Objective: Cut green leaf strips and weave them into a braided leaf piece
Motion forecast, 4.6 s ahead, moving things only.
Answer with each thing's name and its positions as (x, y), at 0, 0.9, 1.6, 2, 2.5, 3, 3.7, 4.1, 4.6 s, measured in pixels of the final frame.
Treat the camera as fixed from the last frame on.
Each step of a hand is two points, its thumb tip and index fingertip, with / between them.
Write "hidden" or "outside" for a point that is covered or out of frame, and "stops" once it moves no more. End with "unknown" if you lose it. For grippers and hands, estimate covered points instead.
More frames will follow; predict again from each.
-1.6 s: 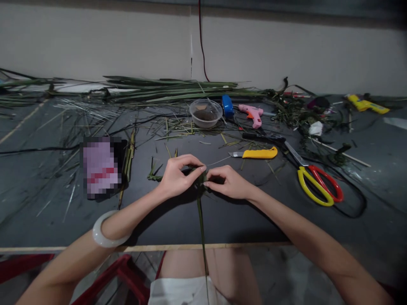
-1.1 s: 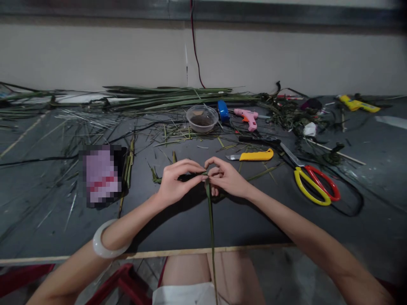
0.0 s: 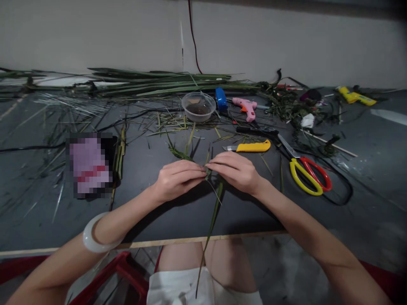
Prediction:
braided green leaf piece with long strips: (208, 172) (207, 173) (207, 172) (206, 172) (206, 171) (207, 149) (209, 164) (251, 184) (245, 189)
left hand: (206, 178)/(207, 178) (201, 179)/(206, 176) (200, 172)/(205, 167) (201, 172)/(205, 170) (203, 164)/(204, 162) (211, 153)/(210, 153) (214, 165)/(212, 166) (248, 193)/(254, 194) (239, 196)/(246, 198)
right hand: (217, 170)/(206, 169) (213, 172)/(208, 175) (210, 176)/(205, 176) (207, 175)/(207, 173) (217, 182)/(207, 186) unknown

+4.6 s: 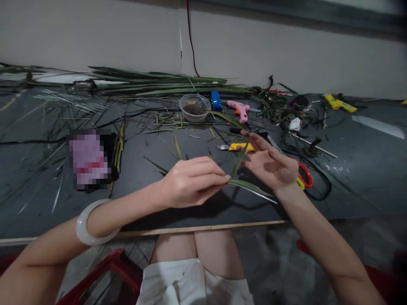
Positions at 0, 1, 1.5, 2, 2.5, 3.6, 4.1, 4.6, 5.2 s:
braided green leaf piece with long strips: (230, 179) (202, 154) (203, 153) (205, 160) (205, 161) (204, 161) (205, 161) (201, 159) (200, 160)
left hand: (225, 185)/(230, 186) (204, 154)/(201, 154) (200, 154)/(199, 153) (204, 163)/(201, 163) (204, 163)/(202, 164) (203, 163)/(201, 163) (204, 165)/(202, 166) (200, 161)/(199, 162) (198, 161)/(197, 162)
right hand: (266, 147)/(243, 137) (222, 149)/(221, 151) (206, 153)/(203, 148) (209, 152)/(215, 153) (205, 163)/(204, 157) (208, 159)/(210, 158) (207, 160)/(208, 152) (213, 151)/(215, 145) (212, 155)/(215, 148)

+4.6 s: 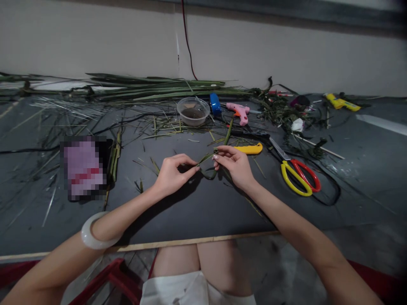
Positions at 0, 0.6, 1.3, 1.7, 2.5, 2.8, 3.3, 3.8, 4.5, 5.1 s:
right hand: (213, 156)/(215, 150) (212, 160)/(215, 153) (203, 168)/(203, 167) (206, 168)/(205, 172) (204, 169)/(200, 173) (206, 167)/(201, 168) (205, 167)/(200, 169) (201, 168)/(199, 167) (203, 167)/(202, 167) (201, 166)/(204, 165)

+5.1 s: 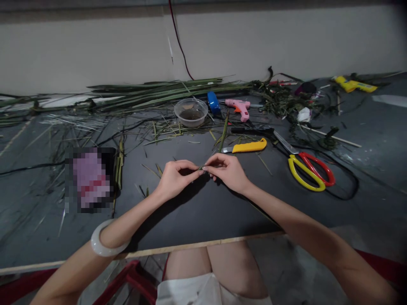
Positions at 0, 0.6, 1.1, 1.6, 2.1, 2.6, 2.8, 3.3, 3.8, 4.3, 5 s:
braided green leaf piece with long strips: (202, 169) (198, 162) (197, 164) (200, 166) (200, 167) (199, 169) (199, 168) (199, 168) (199, 169) (200, 168) (192, 162)
left hand: (203, 171)/(200, 173) (196, 163)/(195, 164) (198, 165)/(197, 167) (202, 168)/(200, 170) (203, 169)/(200, 171) (199, 169)/(199, 168) (199, 168)/(201, 167) (198, 169)/(200, 167) (198, 171)/(201, 170) (199, 169)/(199, 171) (191, 162)/(191, 163)
right hand: (202, 169)/(205, 167) (208, 163)/(205, 164) (202, 162)/(199, 164) (201, 165)/(203, 166) (198, 166)/(203, 167) (199, 170)/(203, 170) (199, 171)/(202, 173) (200, 169)/(201, 169) (203, 167)/(202, 169) (203, 167)/(202, 169) (221, 155)/(215, 155)

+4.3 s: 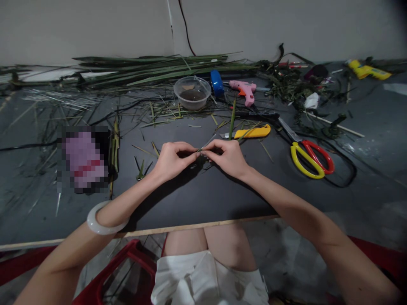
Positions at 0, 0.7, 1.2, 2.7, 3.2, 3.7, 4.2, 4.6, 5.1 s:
braided green leaf piece with long strips: (200, 152) (192, 146) (190, 142) (192, 143) (192, 146) (196, 147) (198, 149) stops
left hand: (199, 154)/(199, 156) (191, 146)/(191, 147) (187, 141)/(187, 144) (189, 142)/(189, 145) (192, 144)/(191, 147) (195, 148)/(196, 150) (198, 151)/(198, 153) stops
right hand: (203, 152)/(202, 153) (224, 138)/(217, 139) (256, 106)/(245, 110) (216, 122)/(211, 122) (197, 149)/(194, 140) (211, 132)/(213, 124) (216, 131)/(215, 124) (216, 134)/(210, 128) (208, 141)/(205, 136)

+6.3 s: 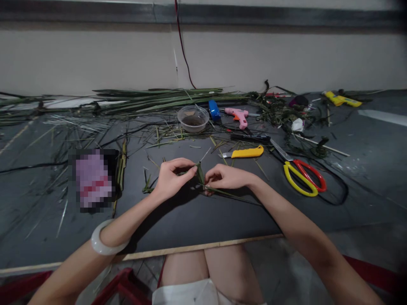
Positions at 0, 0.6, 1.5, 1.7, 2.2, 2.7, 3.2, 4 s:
left hand: (197, 168)/(197, 170) (193, 164)/(192, 165) (200, 170)/(199, 168) (199, 167)/(198, 169) (200, 172)/(200, 170) (202, 177)/(203, 178) (202, 179)/(201, 182) (200, 176)/(197, 180)
right hand: (205, 189)/(206, 190) (198, 175)/(199, 176) (199, 175)/(200, 177) (198, 177)/(201, 180) (201, 173)/(198, 169) (208, 170)/(200, 170) (209, 173)/(200, 172) (205, 172)/(205, 173)

